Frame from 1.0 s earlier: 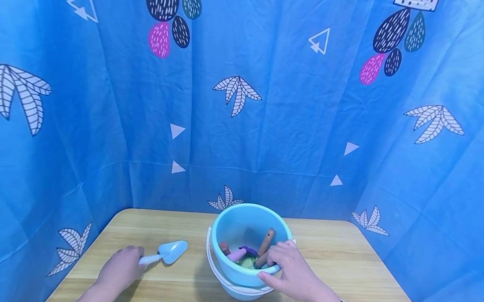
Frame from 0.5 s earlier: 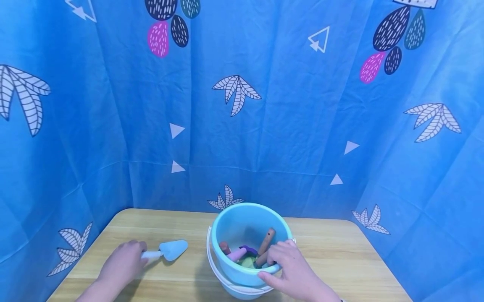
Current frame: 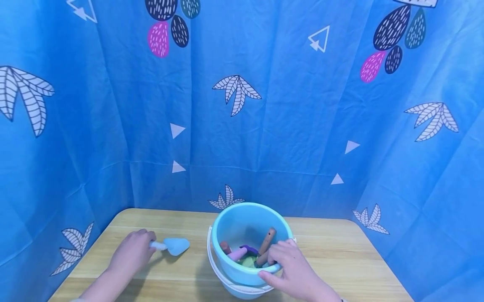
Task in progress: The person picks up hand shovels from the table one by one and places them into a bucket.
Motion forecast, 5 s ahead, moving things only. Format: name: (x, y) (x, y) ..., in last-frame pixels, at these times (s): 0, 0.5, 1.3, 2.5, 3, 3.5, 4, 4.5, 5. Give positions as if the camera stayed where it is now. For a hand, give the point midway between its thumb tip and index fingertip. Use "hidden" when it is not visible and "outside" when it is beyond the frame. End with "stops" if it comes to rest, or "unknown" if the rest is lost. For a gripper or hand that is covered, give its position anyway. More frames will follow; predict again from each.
light blue plastic hand shovel: (170, 246) (173, 242) (176, 239) (187, 223) (192, 213) (200, 206) (211, 198) (226, 205) (231, 219)
left hand: (152, 248) (158, 239) (169, 226) (181, 212) (187, 203) (195, 196) (205, 191) (219, 199) (227, 212)

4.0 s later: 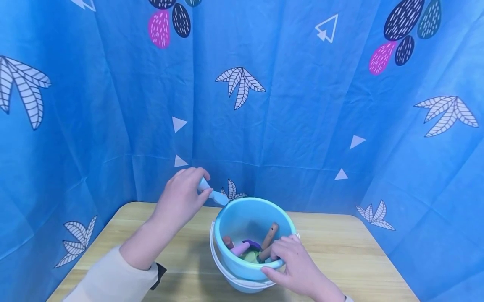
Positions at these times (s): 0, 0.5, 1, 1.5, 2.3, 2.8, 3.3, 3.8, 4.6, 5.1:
light blue plastic hand shovel: (213, 194) (228, 202) (234, 216) (234, 226) (237, 231) (240, 233) (238, 234) (239, 233) (237, 236) (235, 238)
left hand: (207, 187) (221, 195) (230, 208) (231, 215) (235, 218) (238, 219) (239, 222) (238, 222) (234, 228) (231, 231)

